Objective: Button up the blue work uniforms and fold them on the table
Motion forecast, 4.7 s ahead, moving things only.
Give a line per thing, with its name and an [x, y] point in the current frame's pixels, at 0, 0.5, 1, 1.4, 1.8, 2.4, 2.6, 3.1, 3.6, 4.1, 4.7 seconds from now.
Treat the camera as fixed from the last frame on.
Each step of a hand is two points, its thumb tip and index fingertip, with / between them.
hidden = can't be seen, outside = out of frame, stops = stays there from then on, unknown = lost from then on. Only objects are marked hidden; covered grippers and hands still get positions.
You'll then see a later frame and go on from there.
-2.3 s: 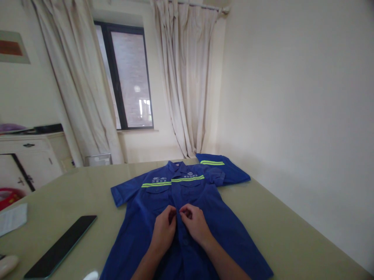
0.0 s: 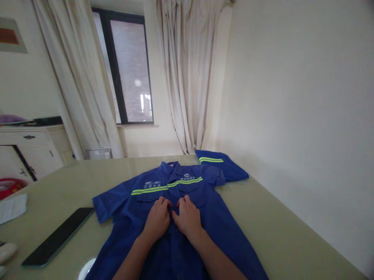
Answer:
blue work shirt with reflective stripes: [174, 219] [174, 220] [174, 218] [174, 218] [174, 218] [174, 218] [175, 218] [174, 218] [176, 227] [178, 230] [177, 233]
left hand: [165, 209]/[171, 208] [169, 209]/[173, 210] [169, 206]/[173, 208] [169, 208]/[171, 210] [169, 205]/[172, 207] [171, 202]/[172, 201] [171, 205]/[173, 199] [168, 202]/[171, 207] [170, 228]/[178, 214] [175, 208]/[177, 206] [173, 204]/[177, 204]
right hand: [174, 211]/[177, 207] [179, 203]/[176, 204] [173, 204]/[172, 205] [175, 206]/[174, 207] [175, 205]/[172, 205] [176, 203]/[174, 206] [177, 202]/[175, 203] [179, 202]/[173, 202] [173, 204]/[178, 203] [185, 201]/[183, 205] [180, 205]/[178, 206]

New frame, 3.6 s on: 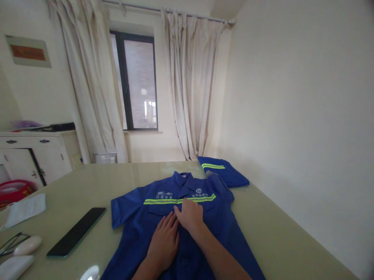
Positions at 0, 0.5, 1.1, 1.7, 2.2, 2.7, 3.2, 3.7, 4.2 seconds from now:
left hand: [175, 231]/[183, 218] [180, 212]/[182, 210] [178, 208]/[181, 208] [179, 210]/[182, 210] [179, 208]/[182, 207] [181, 204]/[182, 207] [179, 208]/[180, 209] [180, 208]/[179, 212] [178, 211]/[181, 206]
right hand: [178, 208]/[183, 208] [189, 206]/[187, 210] [185, 209]/[182, 210] [186, 211]/[182, 210] [185, 205]/[183, 209] stops

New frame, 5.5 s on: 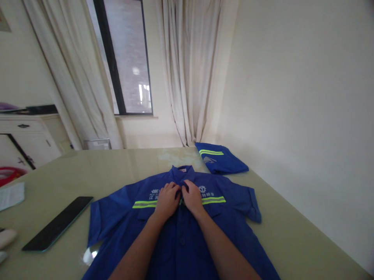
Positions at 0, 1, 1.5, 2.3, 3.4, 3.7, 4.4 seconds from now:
left hand: [178, 192]/[181, 190] [177, 194]/[183, 182] [174, 183]/[174, 185] [159, 185]/[161, 177] [163, 179]/[163, 178] [160, 178]/[161, 177] [159, 184]/[161, 179]
right hand: [184, 186]/[181, 181] [190, 182]/[195, 173] [191, 184]/[188, 181] stops

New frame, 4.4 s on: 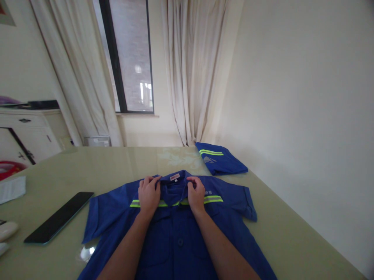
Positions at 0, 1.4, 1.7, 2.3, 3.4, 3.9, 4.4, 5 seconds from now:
blue work shirt with reflective stripes: [178, 230] [178, 231] [179, 230] [178, 229] [177, 219] [181, 219] stops
left hand: [159, 181]/[161, 177] [160, 178]/[159, 174] [170, 186]/[170, 179] [172, 191]/[176, 183] [158, 183]/[160, 176] [125, 192]/[120, 185] unknown
right hand: [191, 182]/[187, 179] [191, 182]/[187, 179] [188, 182]/[186, 178] [181, 188]/[179, 183] [171, 189]/[175, 177] [173, 183]/[177, 173] unknown

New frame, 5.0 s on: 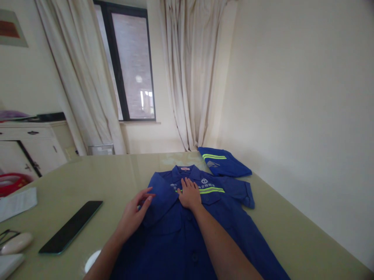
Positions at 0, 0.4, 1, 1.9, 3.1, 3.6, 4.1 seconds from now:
left hand: [151, 196]/[152, 188] [160, 212]/[158, 198] [168, 215]/[168, 199] [165, 214]/[166, 201] unknown
right hand: [179, 189]/[182, 180] [184, 183]/[183, 178] [243, 189]/[249, 187] [246, 177]/[246, 179] [229, 194]/[222, 192] [250, 179]/[241, 183] [239, 180]/[238, 180]

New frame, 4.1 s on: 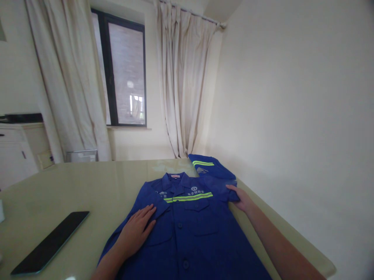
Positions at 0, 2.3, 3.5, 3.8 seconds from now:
blue work shirt with reflective stripes: [180, 229] [176, 228] [168, 205] [168, 205]
left hand: [155, 221]/[157, 209] [99, 240]/[103, 231] [155, 217]/[154, 204] [131, 213]/[119, 209]
right hand: [225, 184]/[224, 185] [244, 207]/[241, 211] [176, 194]/[178, 183] [175, 193]/[179, 185]

